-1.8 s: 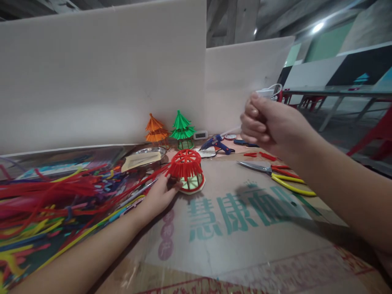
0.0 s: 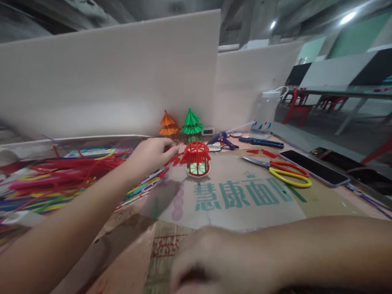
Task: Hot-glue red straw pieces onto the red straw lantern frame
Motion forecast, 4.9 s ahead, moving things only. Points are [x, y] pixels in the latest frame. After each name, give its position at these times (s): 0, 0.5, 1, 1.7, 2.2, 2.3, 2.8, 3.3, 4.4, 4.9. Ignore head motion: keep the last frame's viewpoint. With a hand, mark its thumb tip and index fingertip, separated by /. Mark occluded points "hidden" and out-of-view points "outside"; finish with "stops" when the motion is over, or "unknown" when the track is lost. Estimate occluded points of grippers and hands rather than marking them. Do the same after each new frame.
red straw lantern frame: [197, 159] [197, 159] [197, 159] [197, 159] [197, 159] [197, 159] [197, 159] [197, 159] [187, 163] [190, 155]
blue hot glue gun: [221, 140] [221, 140] [221, 140] [221, 140] [221, 140] [221, 140] [221, 140] [221, 140] [238, 158] [245, 148]
left hand: [178, 148]/[173, 155] [178, 162]/[182, 162] [181, 167]/[184, 170] [178, 169]/[182, 172] [176, 170]/[181, 171] [174, 168]/[180, 167] [176, 148]/[180, 148] [179, 167]/[180, 159] [188, 168]/[191, 163] [183, 165]/[183, 158]
right hand: [174, 287]/[174, 283] [141, 285]/[143, 274] [223, 184]/[231, 191] [222, 185]/[224, 190] [218, 183]/[224, 191] [219, 182]/[225, 190] [223, 170]/[231, 180] [235, 148]/[235, 147] [228, 163]/[226, 168] [233, 156]/[234, 165]

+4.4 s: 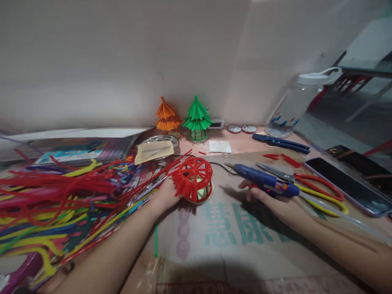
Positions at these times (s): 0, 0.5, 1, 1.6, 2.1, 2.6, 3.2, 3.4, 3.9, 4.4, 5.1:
red straw lantern frame: [194, 180] [198, 167] [201, 169] [200, 169] [201, 168] stops
blue hot glue gun: [265, 180] [280, 173] [265, 197] [255, 195] [255, 194] [254, 194] [254, 195] [253, 195] [251, 194] [248, 195] [254, 195]
left hand: [194, 181]/[197, 172] [189, 176]/[188, 164] [183, 175]/[185, 162] stops
right hand: [248, 183]/[242, 185] [260, 180]/[256, 186] [248, 209]/[249, 190] [239, 206]/[243, 190] [239, 203]/[243, 189] [238, 204]/[241, 189] [237, 205]/[240, 191] [236, 204]/[240, 190] [235, 204]/[238, 191] [234, 204]/[236, 193] [238, 206]/[241, 194]

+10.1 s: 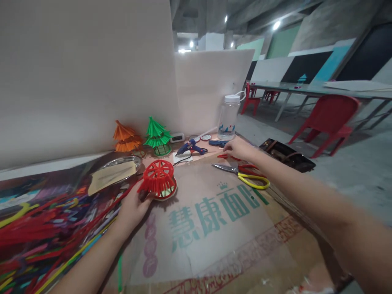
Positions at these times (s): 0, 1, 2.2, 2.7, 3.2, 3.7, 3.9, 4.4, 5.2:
red straw lantern frame: [160, 180] [162, 178] [166, 177] [165, 177] [166, 177] [165, 176] [165, 176] [166, 177] [171, 180]
short red straw piece: [222, 156] [186, 182] [179, 191] [179, 191] [179, 194] [178, 190] [177, 190] [183, 188] [188, 189]
right hand: [224, 152]/[223, 152] [184, 185]/[185, 185] [183, 198]/[187, 207] [182, 196]/[188, 206] [177, 196]/[183, 204] [176, 197]/[183, 203] [176, 197]/[183, 203] [183, 193]/[189, 200] [183, 190]/[177, 191]

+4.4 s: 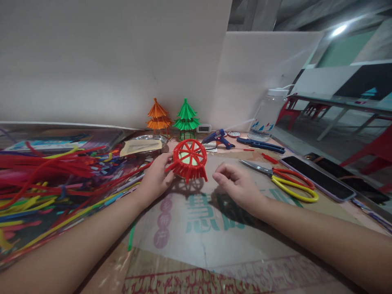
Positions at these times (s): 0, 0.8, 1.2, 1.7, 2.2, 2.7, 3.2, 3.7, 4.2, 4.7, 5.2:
short red straw piece: [205, 175] [210, 176] [207, 167] [208, 166] [208, 167] [208, 167] [207, 167] [207, 170] hidden hidden hidden
left hand: [176, 170]/[178, 157] [179, 172]/[182, 159] [183, 170]/[186, 159] [184, 171]/[186, 161] [185, 171]/[187, 161] [184, 172]/[187, 161] [185, 170]/[187, 161] [182, 171]/[185, 164] [180, 172]/[181, 168] [181, 170]/[180, 172] [190, 181]/[189, 168]
right hand: [210, 173]/[214, 185] [211, 169]/[204, 170] [215, 156]/[220, 161] [209, 177]/[207, 164] [207, 179]/[206, 160] [207, 179]/[205, 153] [216, 161]/[214, 169] [211, 161]/[219, 179] [212, 175]/[222, 174] [214, 172]/[225, 173] [209, 167]/[222, 174]

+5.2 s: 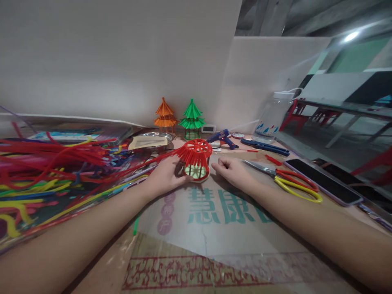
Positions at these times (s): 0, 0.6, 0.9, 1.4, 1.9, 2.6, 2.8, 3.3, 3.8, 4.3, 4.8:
red straw lantern frame: [196, 159] [197, 160] [198, 159] [210, 159] [207, 160] [203, 158] [205, 157] [202, 159] [199, 159] stops
left hand: [193, 175]/[193, 164] [188, 172]/[188, 168] [191, 173]/[189, 167] [175, 156]/[177, 154] [173, 161]/[180, 156] [172, 161]/[177, 153] [174, 162]/[178, 157] [177, 160]/[178, 161] [180, 167]/[185, 166] [194, 176]/[193, 160] [191, 169]/[190, 167]
right hand: [212, 163]/[225, 170] [210, 167]/[208, 168] [211, 167]/[207, 170] [221, 162]/[217, 165] [219, 164]/[215, 168] [217, 165]/[215, 169] [217, 163]/[216, 167] [216, 164]/[213, 168] [216, 163]/[211, 164] [212, 168]/[209, 173] [213, 166]/[211, 169]

